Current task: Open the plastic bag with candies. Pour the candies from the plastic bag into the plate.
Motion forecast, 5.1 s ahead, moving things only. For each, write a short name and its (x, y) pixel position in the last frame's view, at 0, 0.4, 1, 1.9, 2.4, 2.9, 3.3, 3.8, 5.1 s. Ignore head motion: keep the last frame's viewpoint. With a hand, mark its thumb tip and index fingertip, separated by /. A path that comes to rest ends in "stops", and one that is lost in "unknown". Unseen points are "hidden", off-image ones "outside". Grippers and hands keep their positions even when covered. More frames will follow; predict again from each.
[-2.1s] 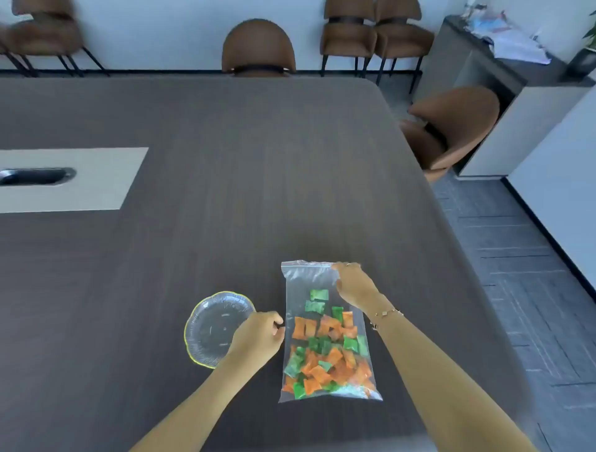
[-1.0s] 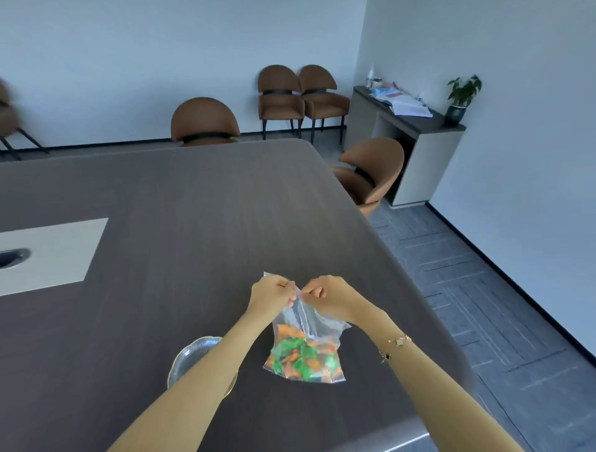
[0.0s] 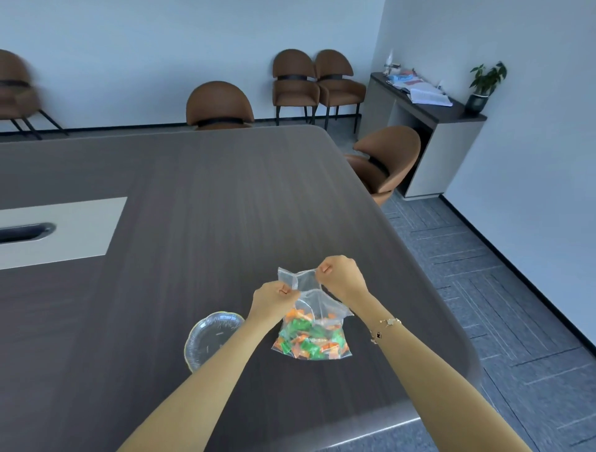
clear plastic zip bag: (312, 319) (309, 319) (307, 318) (294, 317) (268, 300) (217, 312) (214, 339) (216, 344) (210, 346)
orange and green wrapped candies: (312, 338) (310, 336) (312, 340) (307, 345) (281, 346) (242, 356) (238, 380) (231, 371) (222, 359)
left hand: (293, 292)/(289, 305) (280, 294)/(280, 303) (270, 300)/(271, 310) (254, 306)/(256, 313) (264, 376)/(237, 305) (223, 370)/(205, 322) (218, 387)/(213, 360) (214, 394)/(216, 369) (196, 366)/(199, 361)
right hand: (327, 272)/(323, 280) (315, 294)/(317, 287) (321, 298)/(326, 301) (310, 316)/(307, 320) (276, 285)/(272, 296) (232, 305)/(230, 318) (209, 364)/(219, 366) (217, 397)/(214, 352) (229, 345)/(236, 351)

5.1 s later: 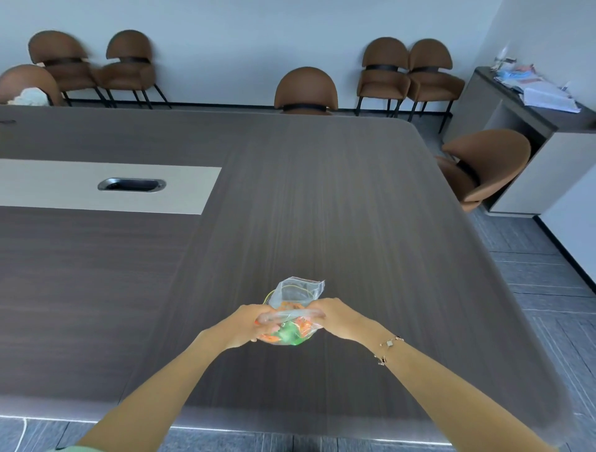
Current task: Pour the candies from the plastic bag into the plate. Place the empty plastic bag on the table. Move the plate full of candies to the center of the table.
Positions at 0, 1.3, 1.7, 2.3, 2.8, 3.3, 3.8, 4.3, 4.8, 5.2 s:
clear plastic zip bag: (292, 312) (288, 302) (288, 297) (286, 288) (288, 267) (255, 245) (242, 301) (235, 310) (227, 308) (227, 308)
orange and green wrapped candies: (289, 328) (290, 314) stops
left hand: (279, 326)/(281, 323) (273, 286)/(247, 302) (274, 275)/(250, 289) (271, 248)/(254, 256) (259, 229)/(266, 228) (206, 228)/(215, 225) (194, 335)/(200, 328) (203, 334)/(201, 332) (254, 299)/(258, 286) (265, 310)/(262, 301)
right hand: (310, 316)/(314, 323) (311, 280)/(328, 292) (310, 268)/(330, 278) (308, 247)/(328, 257) (306, 234)/(315, 241) (276, 225)/(269, 219) (245, 333)/(243, 318) (230, 342)/(235, 322) (329, 304)/(325, 296) (319, 320)/(318, 320)

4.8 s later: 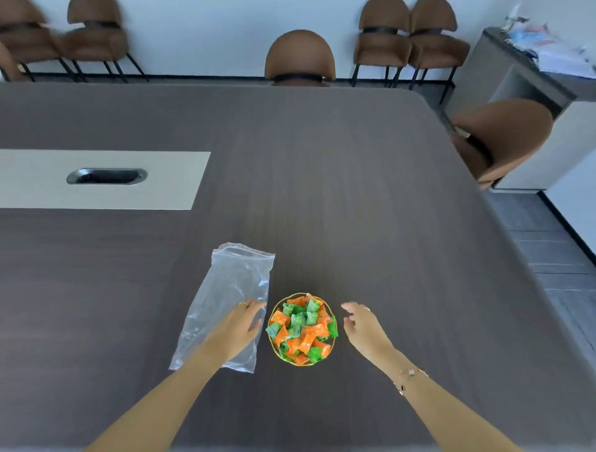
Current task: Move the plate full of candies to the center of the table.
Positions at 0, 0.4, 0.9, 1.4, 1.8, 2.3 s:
gold-rimmed glass plate: (302, 329) (303, 329) (312, 326) (334, 246) (330, 175) (322, 175)
orange and green wrapped candies: (302, 329) (302, 329) (311, 326) (333, 246) (329, 175) (322, 175)
left hand: (261, 316)/(265, 299) (274, 326)/(269, 313) (281, 327)/(284, 312) (299, 244)/(308, 235) (307, 174)/(312, 171) (302, 172)/(304, 168)
right hand: (348, 317)/(342, 306) (336, 334)/(334, 333) (347, 330)/(336, 330) (370, 249)/(359, 250) (357, 175)/(349, 176) (344, 175)/(338, 178)

